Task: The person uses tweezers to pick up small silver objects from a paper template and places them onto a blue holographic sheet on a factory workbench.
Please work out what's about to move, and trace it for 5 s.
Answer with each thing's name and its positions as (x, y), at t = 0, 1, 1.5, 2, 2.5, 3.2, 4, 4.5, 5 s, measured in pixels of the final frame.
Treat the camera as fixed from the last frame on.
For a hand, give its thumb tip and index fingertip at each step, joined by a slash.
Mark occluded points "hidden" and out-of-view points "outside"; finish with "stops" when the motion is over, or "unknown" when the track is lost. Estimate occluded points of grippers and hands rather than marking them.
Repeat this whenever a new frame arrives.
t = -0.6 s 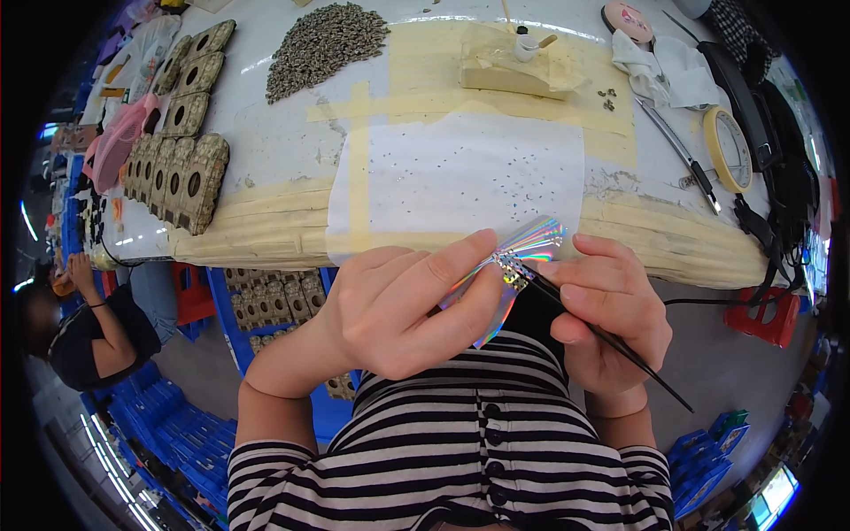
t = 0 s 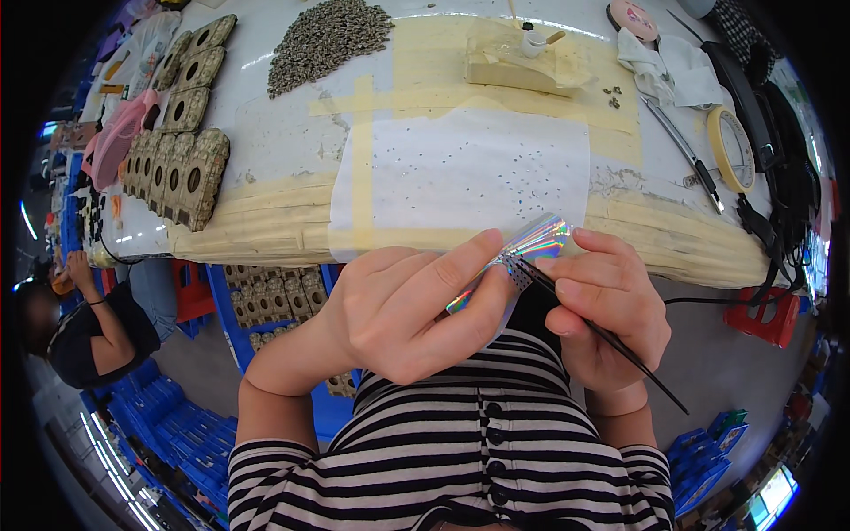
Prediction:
blue holographic sheet: (513, 269) (518, 271) (516, 270) (515, 270) (516, 271) (517, 285) (465, 311) (530, 295) (545, 288)
black tweezers: (600, 332) (619, 318) (609, 329) (606, 332) (603, 334) (655, 262) (654, 239) (651, 168) (661, 188)
left hand: (472, 301)/(491, 273) (476, 295)/(495, 273) (471, 301)/(491, 270) (470, 301)/(488, 272) (472, 298)/(491, 272) (468, 309)/(490, 282) (455, 292)/(462, 270) (507, 308)/(513, 288) (502, 287)/(513, 277)
right hand: (520, 321)/(555, 290) (553, 307)/(583, 281) (529, 313)/(561, 289) (524, 317)/(560, 294) (523, 322)/(557, 294) (611, 244)/(613, 236) (602, 210)/(609, 214) (599, 157)/(610, 180) (610, 170)/(618, 190)

